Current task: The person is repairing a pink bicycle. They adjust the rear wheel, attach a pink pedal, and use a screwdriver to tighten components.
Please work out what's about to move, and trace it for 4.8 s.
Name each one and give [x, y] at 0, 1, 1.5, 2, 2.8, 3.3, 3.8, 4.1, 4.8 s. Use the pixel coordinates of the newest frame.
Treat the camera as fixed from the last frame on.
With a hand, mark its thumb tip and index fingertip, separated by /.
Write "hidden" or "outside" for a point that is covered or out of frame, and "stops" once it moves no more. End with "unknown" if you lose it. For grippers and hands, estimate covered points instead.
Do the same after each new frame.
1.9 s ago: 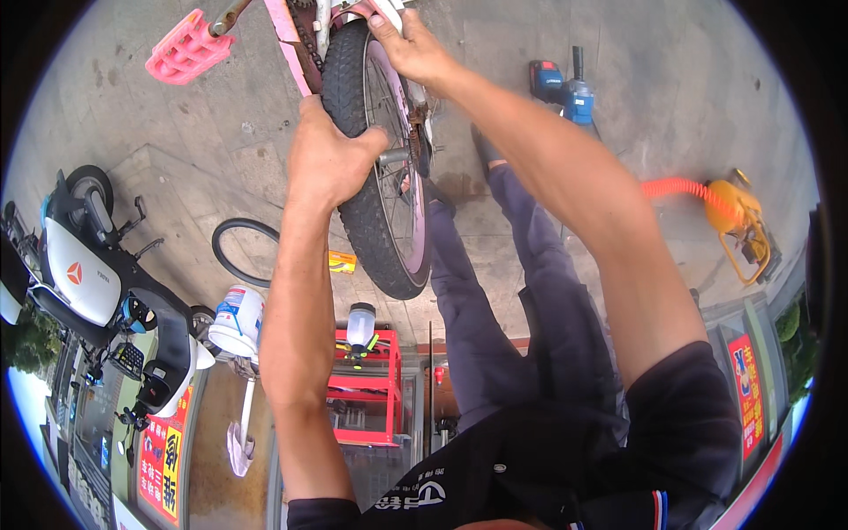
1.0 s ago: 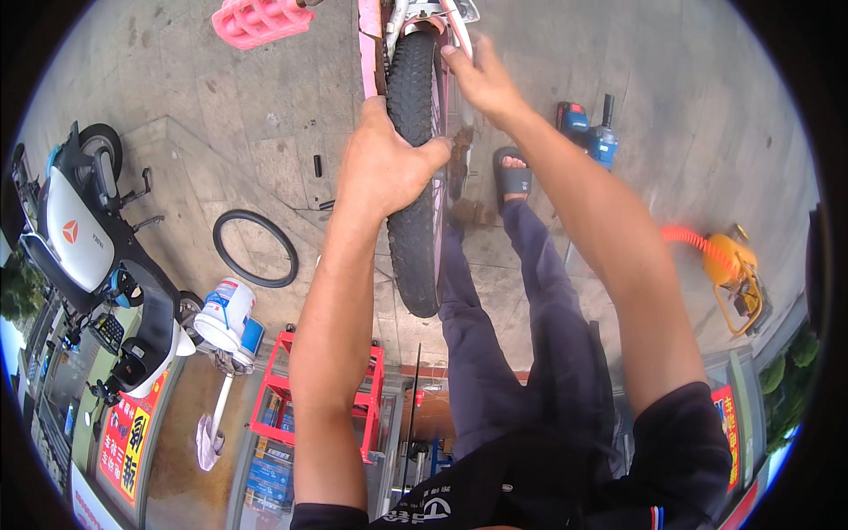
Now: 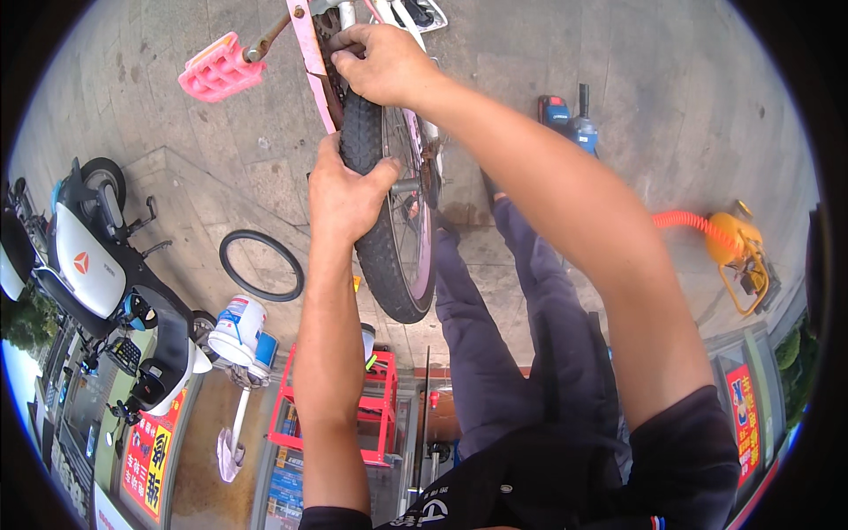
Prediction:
left hand: [390, 162]/[349, 141] [419, 285]/[368, 248] [423, 294]/[370, 264] [311, 138]/[300, 127] [349, 107]/[338, 77] [345, 90]/[314, 66] [404, 38]/[348, 64] [401, 27]/[328, 60] [393, 35]/[385, 39]
right hand: [340, 54]/[337, 43] [387, 13]/[396, 5] [334, 47]/[329, 39] [333, 56]/[323, 46] [334, 49]/[317, 56] outside outside outside outside

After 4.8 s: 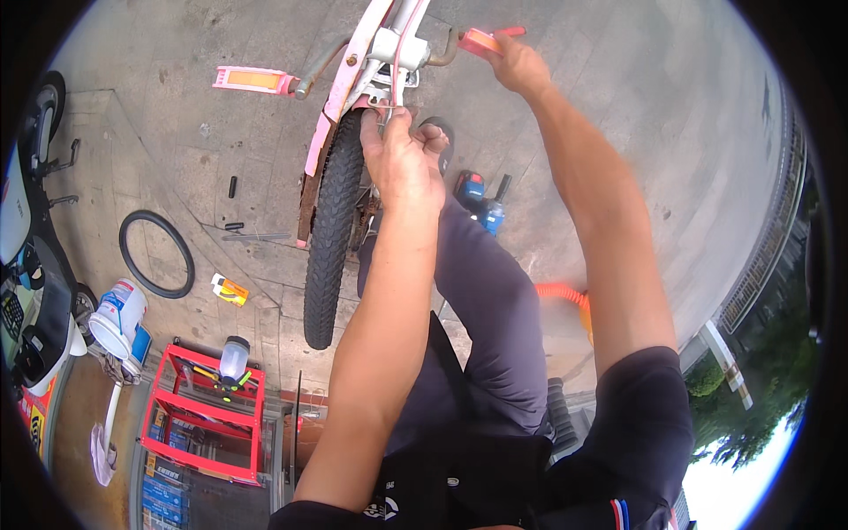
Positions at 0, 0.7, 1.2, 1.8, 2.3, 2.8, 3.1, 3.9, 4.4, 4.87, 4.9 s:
pink bicycle pedal: [481, 44] [454, 61] [463, 55] [469, 48] [462, 44] [466, 42] [461, 48] [447, 57] [438, 74] stops
left hand: [401, 108]/[387, 102] [470, 355]/[464, 341] [443, 202]/[422, 192] [303, 122]/[305, 112] [280, 112]/[275, 103] [272, 116]/[274, 105] [272, 109]/[273, 99] [265, 103]/[263, 96] [266, 99]/[268, 90] [284, 93]/[282, 92] [292, 89]/[287, 92]
right hand: [486, 52]/[495, 42] [463, 70]/[464, 59] [474, 60]/[469, 54] [474, 50]/[462, 49] [468, 45]/[457, 48] [470, 41]/[460, 44] [463, 50]/[454, 54] [452, 60]/[442, 61] [443, 80]/[432, 78] stops

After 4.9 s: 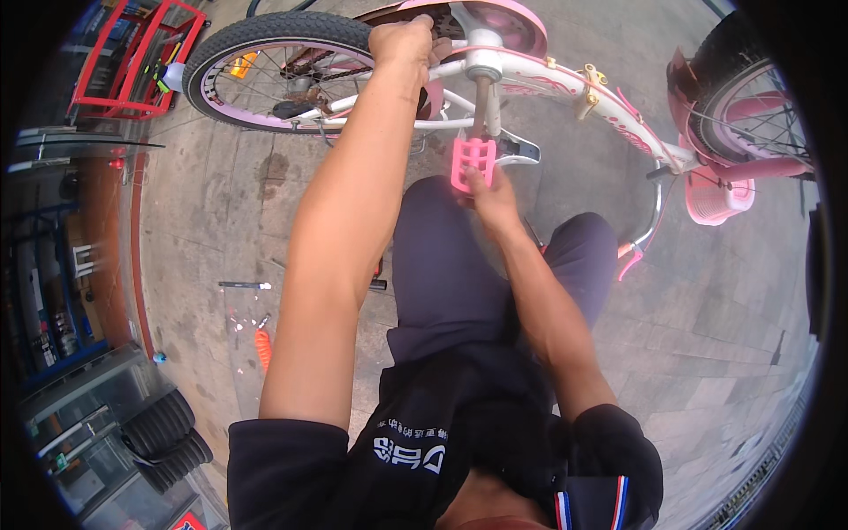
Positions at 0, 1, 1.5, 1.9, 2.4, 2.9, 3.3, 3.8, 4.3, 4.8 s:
bicycle wheel with black tire and pink rim: [285, 73] [285, 73] [285, 73] [285, 73] [285, 73] [285, 73] [285, 73] [285, 73] [312, 81] [302, 73]
pink bicycle pedal: [473, 164] [473, 165] [472, 163] [482, 166] [479, 164] [457, 160] [440, 165] [442, 160] [438, 158] [428, 164]
left hand: [431, 18]/[428, 22] [443, 25]/[409, 10] [444, 25]/[413, 11] [446, 24]/[415, 13] [449, 22]/[417, 8] [451, 28]/[431, 13] [418, 33]/[410, 15] [381, 54]/[380, 42] [216, 17]/[214, 27] [245, 11]/[236, 18]
right hand: [470, 166]/[468, 163] [467, 167]/[465, 163] [466, 165]/[466, 162] [480, 167]/[475, 165] [475, 166]/[474, 163] [436, 166]/[436, 163] [434, 167]/[433, 165] [436, 162]/[430, 162] [431, 161]/[428, 161] [425, 166]/[420, 169]

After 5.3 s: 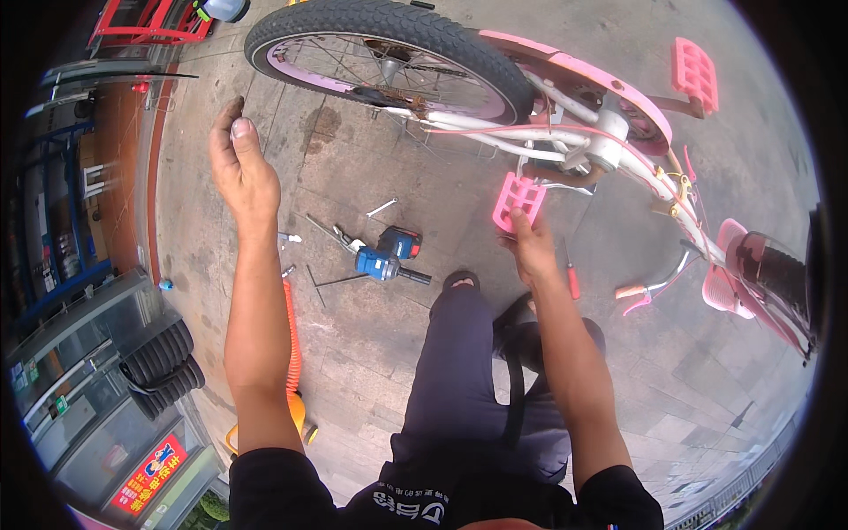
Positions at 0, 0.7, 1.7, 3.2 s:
left hand: [243, 123]/[238, 106] [294, 376]/[312, 378] [202, 74]/[212, 86] [400, 46]/[415, 63]
right hand: [515, 205]/[511, 202] [506, 218]/[519, 216] [540, 255]/[567, 264] [414, 175]/[423, 189]

